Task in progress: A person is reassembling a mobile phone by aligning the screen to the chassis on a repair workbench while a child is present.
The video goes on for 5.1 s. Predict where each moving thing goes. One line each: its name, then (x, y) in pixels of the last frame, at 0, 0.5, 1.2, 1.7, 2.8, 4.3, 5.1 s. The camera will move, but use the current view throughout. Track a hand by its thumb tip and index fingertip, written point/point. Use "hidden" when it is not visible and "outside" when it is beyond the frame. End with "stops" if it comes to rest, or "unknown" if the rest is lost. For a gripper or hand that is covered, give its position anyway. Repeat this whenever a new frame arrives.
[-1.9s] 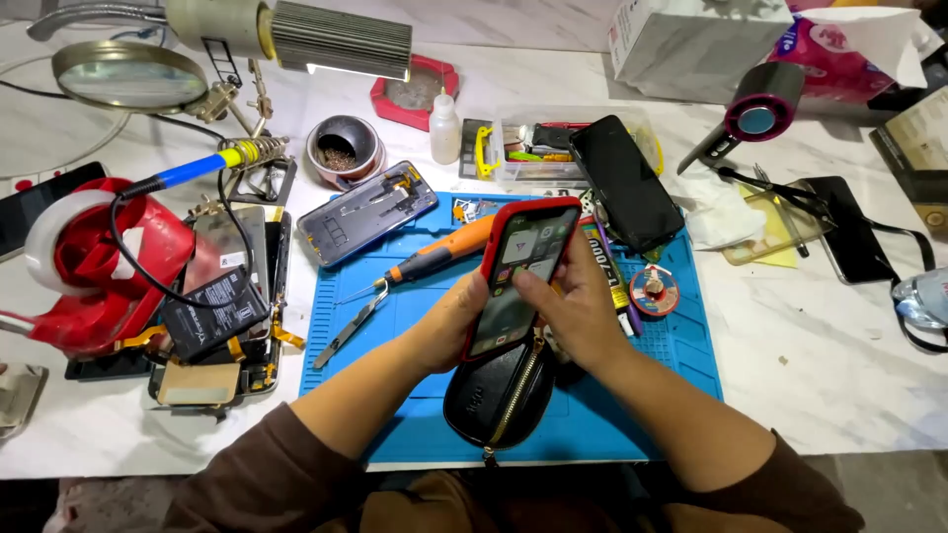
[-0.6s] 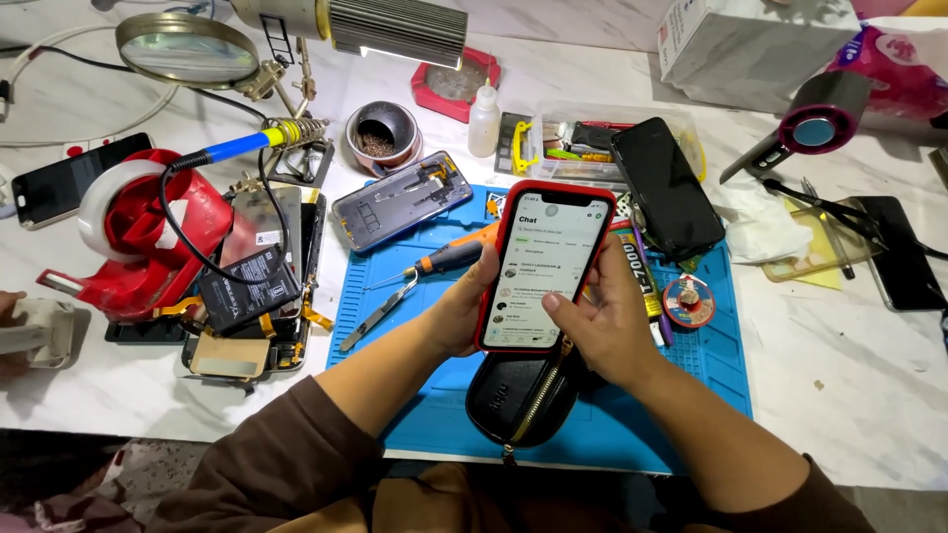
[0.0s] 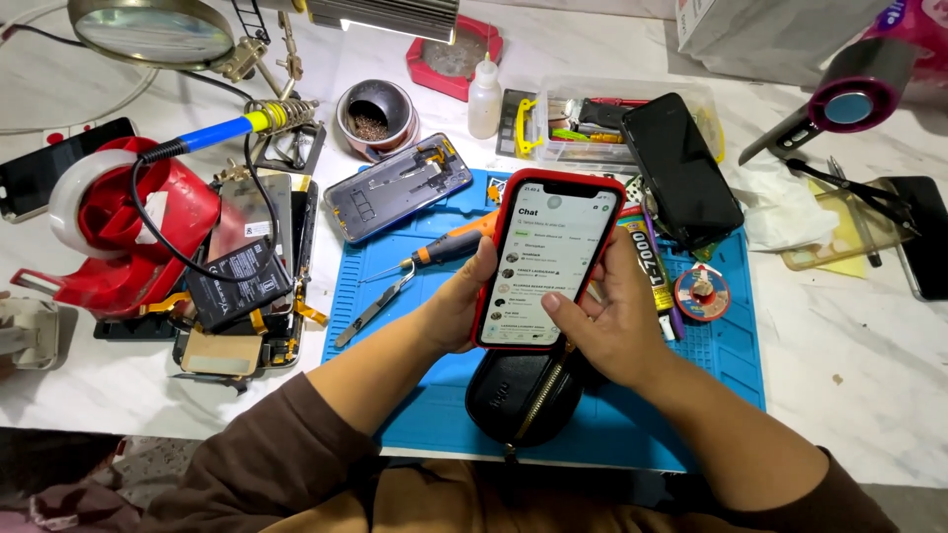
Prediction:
smartphone in red case: (548, 261) (545, 262) (545, 264) (545, 271) (527, 252) stops
left hand: (487, 232)/(565, 247) (487, 234)/(569, 250) (482, 232)/(578, 249) (481, 250)/(580, 267) (458, 215)/(567, 227) (465, 225)/(553, 222) (470, 225)/(552, 226)
right hand: (545, 297)/(570, 241) (541, 298)/(566, 244) (582, 271)/(567, 240) (614, 272)/(567, 243) (599, 278)/(557, 230) (557, 289)/(582, 226) (559, 287)/(585, 224)

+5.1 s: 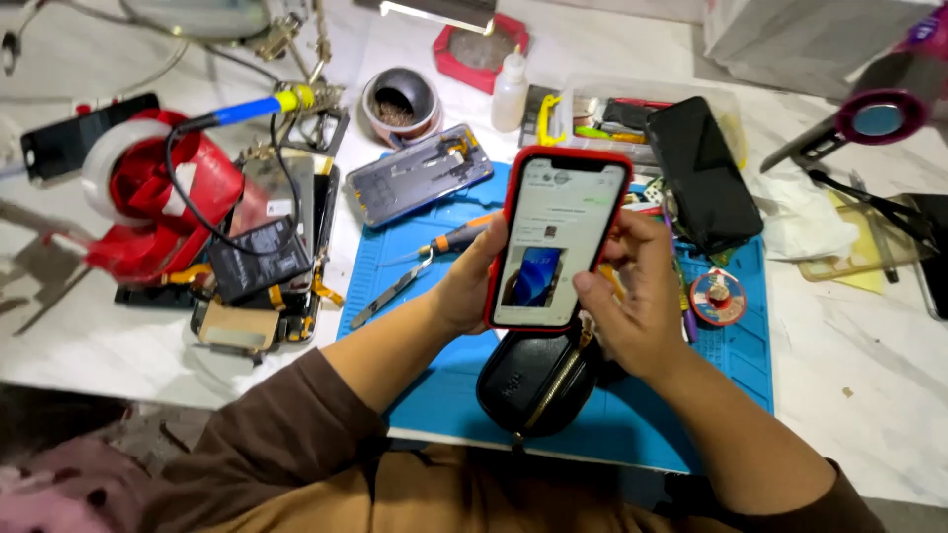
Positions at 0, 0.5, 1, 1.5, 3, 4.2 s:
right hand: (582, 276)/(611, 215) (579, 276)/(610, 214) (578, 280)/(612, 213) (573, 284)/(610, 214) stops

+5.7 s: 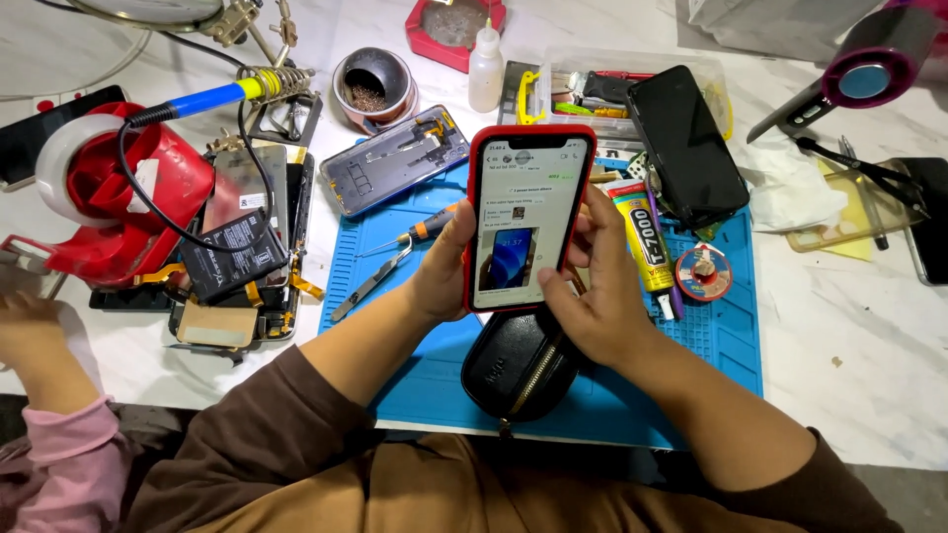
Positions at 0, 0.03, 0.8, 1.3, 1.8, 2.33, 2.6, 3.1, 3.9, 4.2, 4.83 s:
smartphone in red case: (527, 219) (527, 217) (529, 215) (527, 214) (533, 200) (533, 206) (532, 207) (529, 212) stops
left hand: (462, 198)/(554, 196) (459, 195)/(554, 197) (456, 210)/(520, 186) (453, 201)/(517, 190) (498, 277)/(516, 160) (500, 277)/(513, 159) (495, 278)/(517, 173) (493, 273)/(519, 190) (493, 274)/(523, 190) (490, 275)/(521, 192) (494, 269)/(525, 191)
right hand: (533, 268)/(575, 173) (543, 267)/(576, 173) (545, 294)/(555, 195) (560, 271)/(555, 191) (570, 281)/(572, 177) (576, 265)/(570, 183) (576, 258)/(567, 186) (575, 257)/(562, 192) (551, 275)/(561, 186) (547, 280)/(558, 187) (564, 266)/(560, 189)

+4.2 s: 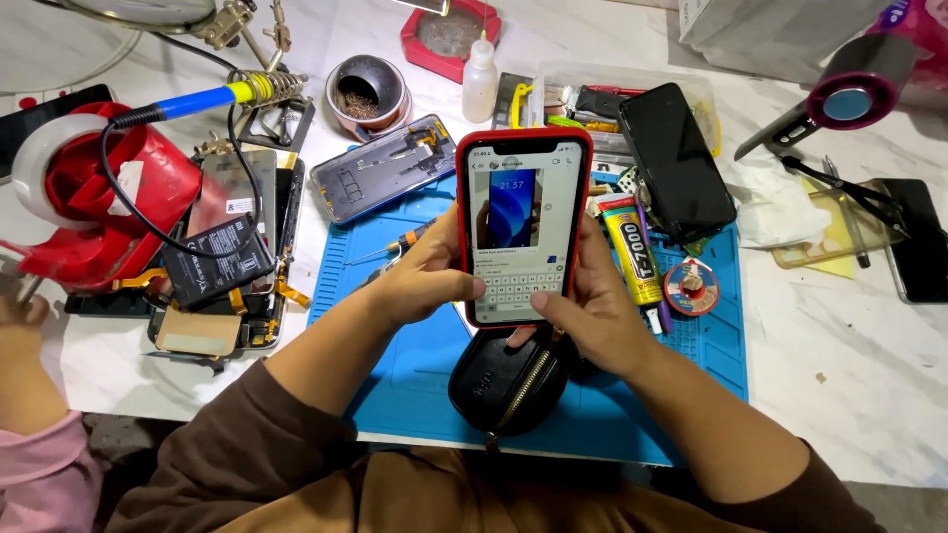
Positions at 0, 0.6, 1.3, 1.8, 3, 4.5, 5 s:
smartphone in red case: (521, 228) (524, 230) (521, 225) (518, 226) (522, 229) outside outside
left hand: (481, 288)/(514, 206) (486, 281)/(519, 204) (468, 208)/(509, 158) (513, 228)/(498, 152) (504, 225)/(504, 162) outside outside
right hand: (538, 295)/(552, 202) (555, 281)/(553, 204) (519, 315)/(545, 203) (530, 306)/(540, 206) (537, 296)/(542, 213) (460, 415)/(429, 350) (457, 409)/(426, 339)

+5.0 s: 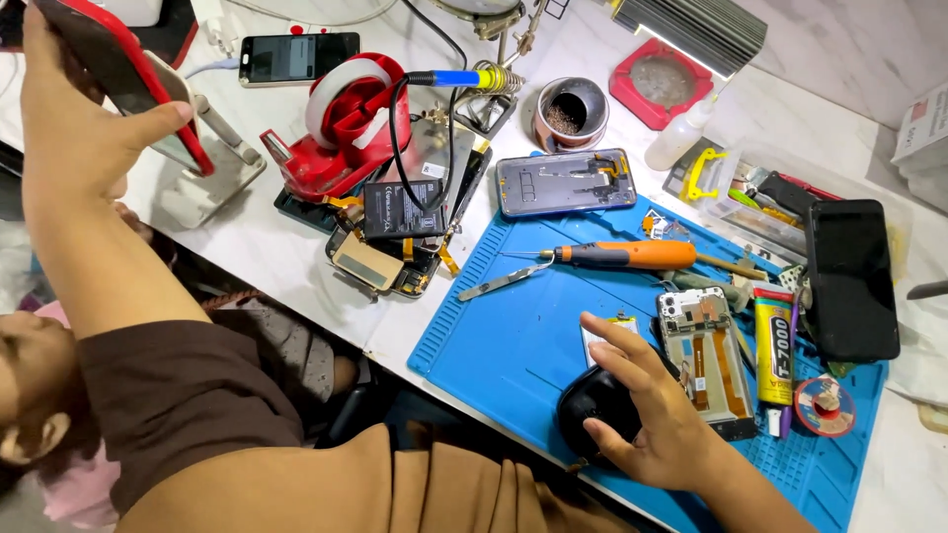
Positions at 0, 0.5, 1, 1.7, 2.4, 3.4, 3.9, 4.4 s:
smartphone in red case: (126, 74) (168, 83) (161, 89) (208, 73) (144, 132) (142, 84) (95, 153) (93, 171)
beige folding phone stand: (207, 160) (207, 160) (207, 160) (234, 132) (218, 125) stops
left hand: (196, 112)/(98, 9) (218, 138)/(116, 27) (214, 122)/(126, 48) (221, 133)/(192, 25) (226, 171)/(127, 132) (192, 117)/(76, 76) (99, 205)/(140, 71) (155, 179)/(34, 163)
right hand: (581, 421)/(591, 350) (582, 416)/(579, 351) (581, 417)/(575, 355) (581, 408)/(573, 344) (574, 411)/(569, 345) (577, 412)/(559, 363) (578, 407)/(558, 356) (574, 408)/(554, 357)

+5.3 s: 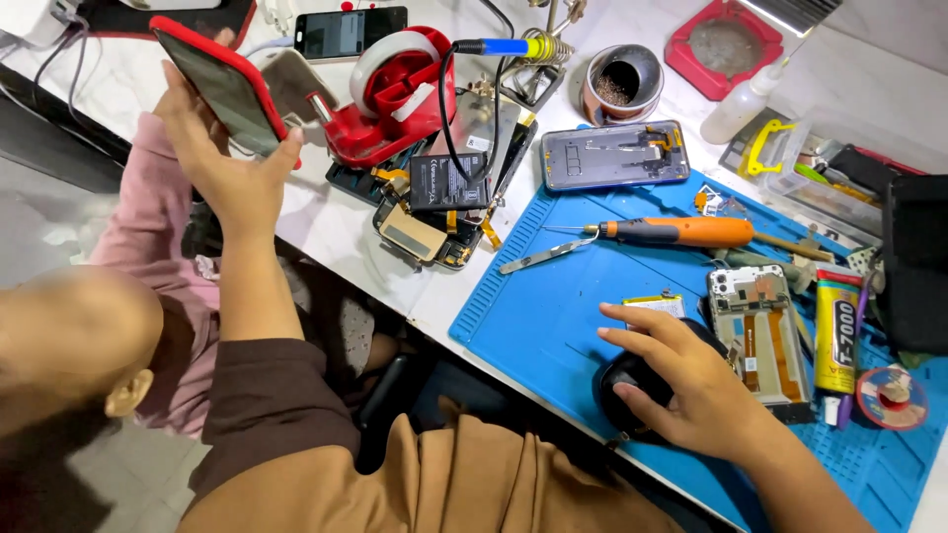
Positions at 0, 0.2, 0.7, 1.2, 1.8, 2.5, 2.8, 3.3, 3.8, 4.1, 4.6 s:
smartphone in red case: (222, 92) (239, 90) (207, 28) (240, 9) (236, 13) (235, 22) (236, 26) (238, 57) (252, 58) (252, 54) (255, 63)
beige folding phone stand: (293, 95) (293, 95) (293, 95) (293, 95) (293, 95) (291, 123) (294, 118) (313, 142) (311, 160) (313, 151) (309, 148)
left hand: (296, 121)/(169, 65) (313, 130)/(201, 65) (247, 38)/(143, 6) (289, 30)/outside (289, 60)/outside (305, 80)/(162, 0) (294, 84)/(152, 16) (311, 135)/(173, 80) (308, 128)/(177, 90) (302, 127)/(187, 80) (230, 125)/(93, 143)
right hand: (617, 384)/(598, 332) (617, 390)/(597, 337) (619, 392)/(597, 341) (617, 393)/(596, 340) (617, 395)/(595, 345) (613, 396)/(590, 345) (613, 398)/(591, 346) (612, 399)/(591, 345) (612, 396)/(589, 345) (614, 397)/(593, 343) (634, 389)/(618, 352)

